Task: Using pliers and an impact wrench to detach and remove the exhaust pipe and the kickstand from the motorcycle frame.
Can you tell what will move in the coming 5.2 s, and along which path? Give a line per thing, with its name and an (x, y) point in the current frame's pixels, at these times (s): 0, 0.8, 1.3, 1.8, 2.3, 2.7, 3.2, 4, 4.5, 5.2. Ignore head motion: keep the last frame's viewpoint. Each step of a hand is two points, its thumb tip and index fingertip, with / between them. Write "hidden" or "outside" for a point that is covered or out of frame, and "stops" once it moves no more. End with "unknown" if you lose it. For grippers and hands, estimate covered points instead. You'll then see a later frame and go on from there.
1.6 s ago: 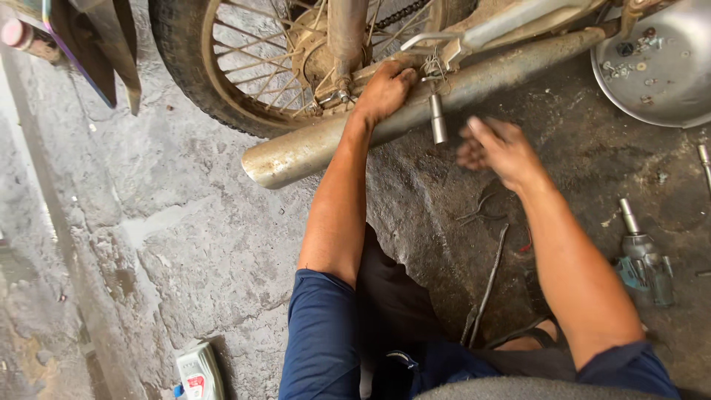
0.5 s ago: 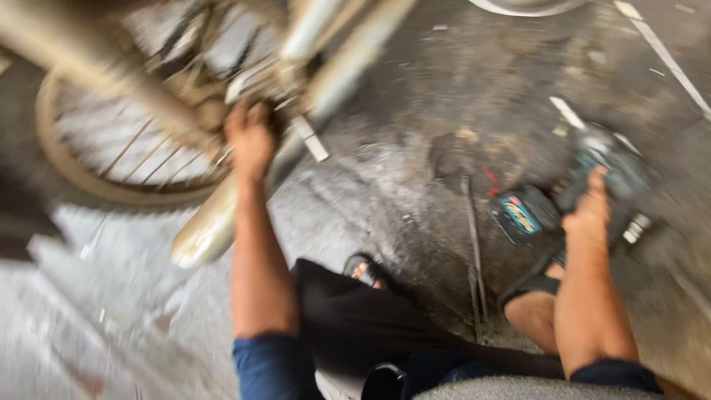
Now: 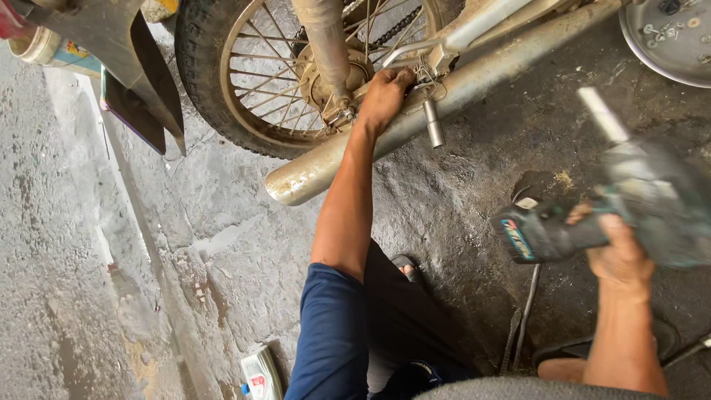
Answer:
teal and grey cordless impact wrench: (622, 217) (488, 251) (462, 194) (442, 183) (440, 175) (426, 172) (399, 177) (443, 205) (459, 222) (528, 216)
deep steel socket: (601, 116) (354, 125) hidden hidden hidden hidden hidden hidden hidden hidden
deep steel socket: (433, 123) (433, 123) (433, 123) (433, 114) (438, 112) (434, 113) (424, 119) (438, 128) (447, 137) (512, 144)
left hand: (411, 79)/(410, 92) (339, 108)/(355, 119) (422, 83)/(414, 101) (416, 84)/(412, 102) (418, 85)/(414, 103) (413, 80)/(420, 90) (413, 84)/(425, 78) (410, 88)/(419, 78) (413, 88)/(423, 75) (418, 94)/(421, 84)
right hand: (607, 223)/(599, 196) (488, 253)/(486, 250) (472, 205)/(471, 201) (458, 218)/(457, 212) (456, 215)/(453, 210) (449, 200)/(446, 198) (458, 202)/(454, 201) (464, 211)/(458, 209) (472, 217)/(466, 206) (550, 219)/(530, 207)

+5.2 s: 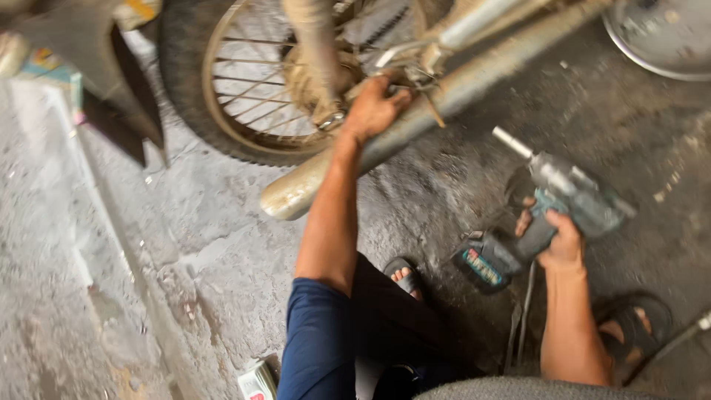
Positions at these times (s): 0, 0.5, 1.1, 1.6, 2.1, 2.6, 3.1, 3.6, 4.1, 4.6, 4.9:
teal and grey cordless impact wrench: (550, 217) (613, 215) (666, 221) stops
deep steel socket: (512, 142) (546, 200) stops
left hand: (415, 96)/(416, 85) (431, 116)/(393, 65) (409, 104)/(406, 104) (422, 191)/(423, 193) (429, 179)/(429, 179) (430, 186)/(433, 185) (452, 193)/(453, 190) (447, 180)/(442, 179) (455, 182)/(452, 185) (496, 180)/(493, 186) (515, 186)/(515, 194)
right hand: (548, 215)/(528, 204) (611, 204)/(594, 202) (615, 150)/(626, 156) (421, 88)/(426, 83) (435, 70)/(437, 79) (463, 98)/(461, 109) (455, 124)/(455, 130) (433, 125)/(438, 136) (434, 128)/(435, 136) (521, 133)/(514, 139) (563, 136)/(552, 145)

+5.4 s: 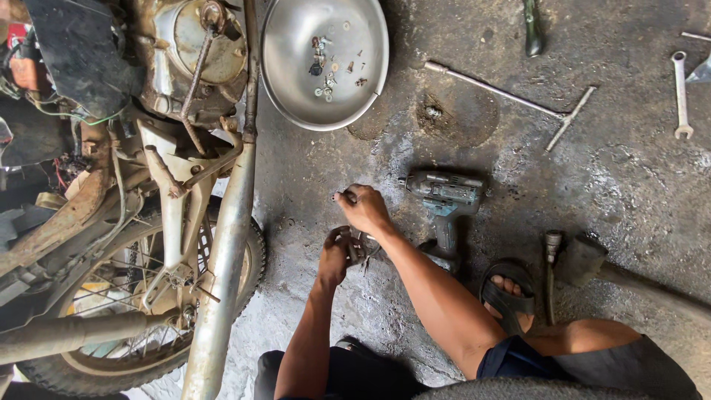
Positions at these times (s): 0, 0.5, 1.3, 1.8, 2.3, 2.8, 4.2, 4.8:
teal and grey cordless impact wrench: (442, 209) (442, 209) (442, 209) (442, 209) (442, 209) (442, 209) (546, 94) (533, 86)
deep steel socket: hidden hidden hidden (301, 259) (284, 264) hidden hidden (315, 254)
left hand: (350, 237)/(350, 232) (335, 247)/(334, 244) (318, 262)/(321, 258) (292, 254)/(295, 251) (273, 263)/(274, 261) (343, 247)/(341, 239) (359, 185)/(365, 184) (330, 261)/(332, 247)
right hand: (337, 202)/(342, 208) (361, 208)/(367, 205) (336, 259)/(342, 250) (227, 287)/(245, 295) (223, 296)/(247, 285) (456, 236)/(508, 232) (528, 96)/(542, 91) (527, 92)/(580, 80)

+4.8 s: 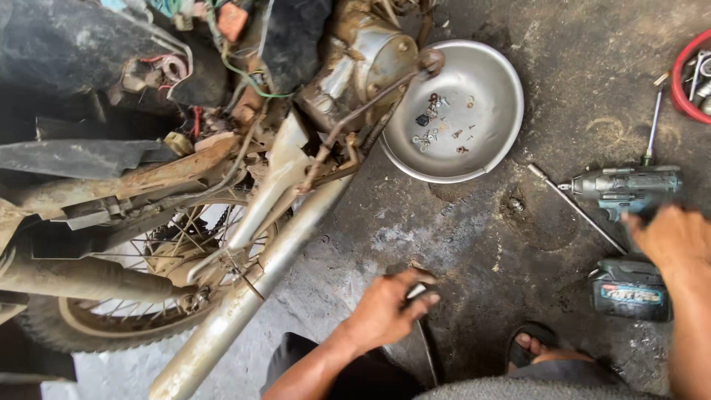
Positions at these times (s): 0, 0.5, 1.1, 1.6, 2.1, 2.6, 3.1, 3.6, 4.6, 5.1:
deep steel socket: (417, 292) hidden hidden hidden hidden (479, 137) (508, 4) (444, 20) (569, 113) (587, 98)
steel basin holding nuts and bolts: (451, 111) (451, 111) (451, 111) (451, 111) (451, 111) (451, 111) (451, 111) (451, 111) (459, 111) (485, 141)
left hand: (435, 306)/(435, 292) (376, 292)/(379, 285) (376, 257)/(372, 250) (418, 260)/(410, 254) (453, 215)/(450, 221) (464, 128)/(455, 136) (488, 112)/(469, 123) (459, 180)/(445, 187) (437, 171)/(417, 170) (456, 210)/(455, 213)
right hand: (617, 219)/(661, 229) (463, 85)/(503, 62) (461, 49)/(469, 36) (419, 33)/(424, 27) (447, 52)/(447, 58) (486, 144)/(483, 135) (506, 26)/(506, 29) (451, 31)/(457, 30) (566, 123)/(583, 128) (586, 101)/(603, 110)

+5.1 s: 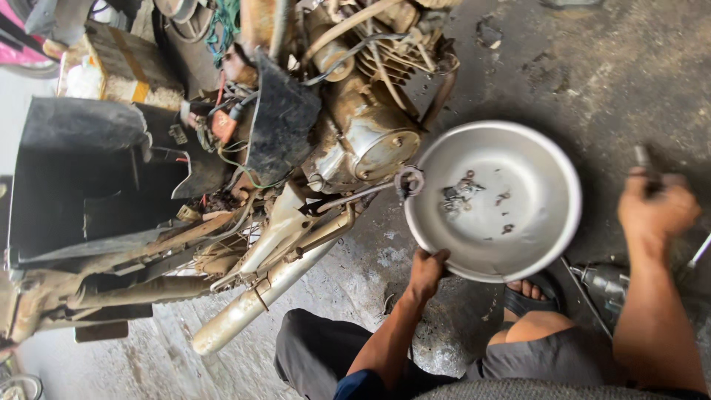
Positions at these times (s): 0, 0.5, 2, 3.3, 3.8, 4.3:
deep steel socket: (644, 162) (708, 213) hidden hidden hidden hidden
steel basin holding nuts and bolts: (492, 201) outside stops
dark-handled pliers: (382, 317) (382, 317) (382, 317) hidden (640, 274) (543, 211)
left hand: (449, 258)/(451, 256) (592, 231)/(589, 214) (374, 305)/(374, 302) (456, 299)/(451, 299) (643, 295)/(632, 279) (525, 230)/(531, 224)
right hand: (640, 166)/(659, 182) outside/(700, 248) (537, 265)/(536, 256) (664, 272)/(683, 260) (645, 287)/(631, 288) unknown

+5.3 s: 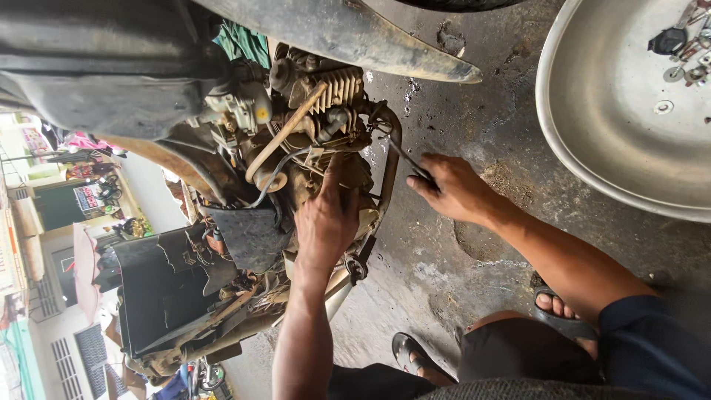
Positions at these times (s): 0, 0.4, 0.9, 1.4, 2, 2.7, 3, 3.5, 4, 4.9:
dark-handled pliers: (413, 166) (398, 166) (403, 159) (398, 145) (398, 139) (408, 129) (408, 129) (418, 140) (416, 146) (424, 138)
left hand: (356, 200)/(339, 165) (367, 186)/(354, 162) (343, 176)/(340, 163) (359, 233)/(356, 225) (363, 233)/(364, 229) (369, 225)/(370, 227) (368, 223)/(370, 225) (371, 223)/(371, 225) (366, 219)/(370, 222) (378, 227)/(377, 228)
right hand: (414, 187)/(421, 188) (404, 183)/(408, 189) (408, 178)/(412, 193) (403, 171)/(401, 178) (399, 167)/(401, 178) (398, 145)/(405, 159) (398, 142)/(410, 157) (414, 164)/(434, 190) (423, 171)/(432, 187) (398, 141)/(416, 162)

